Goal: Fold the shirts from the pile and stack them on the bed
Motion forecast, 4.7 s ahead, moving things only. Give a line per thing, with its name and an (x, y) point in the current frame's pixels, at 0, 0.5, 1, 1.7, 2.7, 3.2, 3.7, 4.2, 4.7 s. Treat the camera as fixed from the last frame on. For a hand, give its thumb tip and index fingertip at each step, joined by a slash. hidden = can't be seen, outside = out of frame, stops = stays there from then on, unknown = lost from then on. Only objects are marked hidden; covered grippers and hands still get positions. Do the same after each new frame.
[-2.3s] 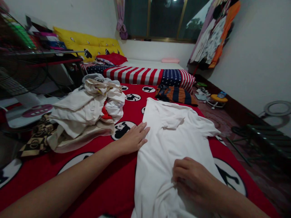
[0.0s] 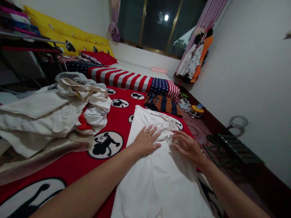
white T-shirt with pink print: (159, 163) (160, 164) (163, 161) (153, 171) (146, 166) (149, 154) (149, 150) (149, 154) (148, 168)
left hand: (161, 145)/(162, 133) (161, 145)/(162, 133) (161, 145)/(162, 134) (149, 127)/(149, 122) (143, 125)/(144, 116) (142, 126)/(144, 117) (141, 126)/(142, 114) (140, 125)/(141, 115) (136, 131)/(140, 124)
right hand: (176, 141)/(175, 137) (179, 136)/(180, 136) (192, 119)/(193, 116) (162, 135)/(163, 133) unknown

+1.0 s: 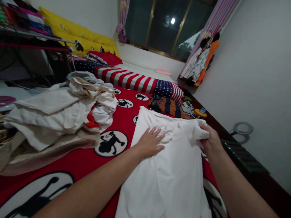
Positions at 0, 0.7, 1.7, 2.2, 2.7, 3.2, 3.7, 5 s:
white T-shirt with pink print: (166, 163) (156, 172) (149, 168) (152, 155) (152, 151) (152, 156) (151, 169) (156, 142)
left hand: (165, 147)/(165, 136) (153, 129)/(153, 123) (148, 126)/(148, 117) (147, 127)/(148, 118) (145, 127)/(147, 115) (144, 126)/(146, 116) (140, 131)/(145, 125) (144, 124)/(145, 131)
right hand: (196, 123)/(198, 120) (167, 138)/(167, 135) unknown

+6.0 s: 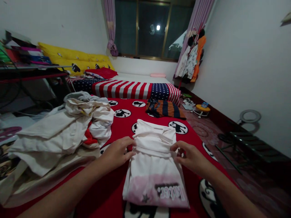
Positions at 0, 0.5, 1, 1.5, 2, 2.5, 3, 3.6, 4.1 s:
white T-shirt with pink print: (156, 165) (156, 164) (156, 163) (157, 161) (155, 160) (156, 157) (156, 156) (154, 154) (156, 154)
left hand: (135, 155)/(137, 151) (140, 137)/(140, 137) (140, 125)/(136, 129) (145, 130)/(143, 125) (144, 128)/(142, 121) (157, 139)/(160, 134) (149, 134)/(150, 124) (142, 123)/(144, 120) (150, 124)/(147, 123)
right hand: (176, 159)/(173, 154) (171, 138)/(171, 140) (171, 130)/(173, 135) (174, 127)/(177, 125) (169, 131)/(170, 135) (161, 134)/(157, 131) (161, 134)/(161, 125) (148, 149)/(144, 141) (147, 151)/(143, 142)

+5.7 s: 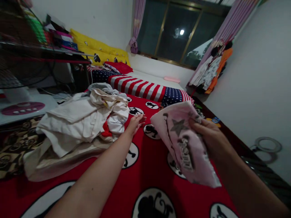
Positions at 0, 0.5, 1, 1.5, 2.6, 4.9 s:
white T-shirt with pink print: (182, 139) (172, 145) (165, 150) (164, 151) (164, 150) (180, 115)
left hand: (144, 115)/(144, 116) (137, 111)/(140, 114) (168, 141)/(172, 136) (164, 142)/(162, 133) (153, 123)/(154, 121) (145, 125)/(147, 121)

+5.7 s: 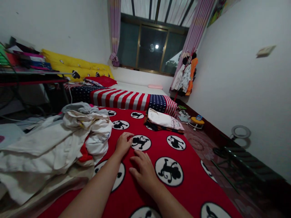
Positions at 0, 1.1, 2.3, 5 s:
grey shirt: (78, 108) (78, 108) hidden (164, 152)
cream white shirt: (48, 144) (48, 144) (48, 144) (29, 137)
right hand: (131, 171)/(130, 160) (132, 169)/(129, 160) (134, 167)/(130, 161) (168, 148)/(166, 143)

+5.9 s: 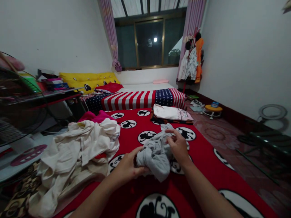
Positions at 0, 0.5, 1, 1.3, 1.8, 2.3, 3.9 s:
grey shirt: (157, 153) (156, 148) (150, 154) (138, 157) (140, 158) (154, 144) (158, 147)
left hand: (148, 170)/(147, 148) (130, 157)/(132, 152) (113, 136)/(112, 135) (120, 141)/(118, 140) (126, 159)/(126, 143) (116, 138)/(118, 137) (132, 158)/(136, 155)
right hand: (168, 138)/(165, 132) (192, 125)/(193, 126) (205, 124)/(208, 125) (169, 138)/(168, 135) (170, 132)/(170, 134) (191, 123)/(196, 120) unknown

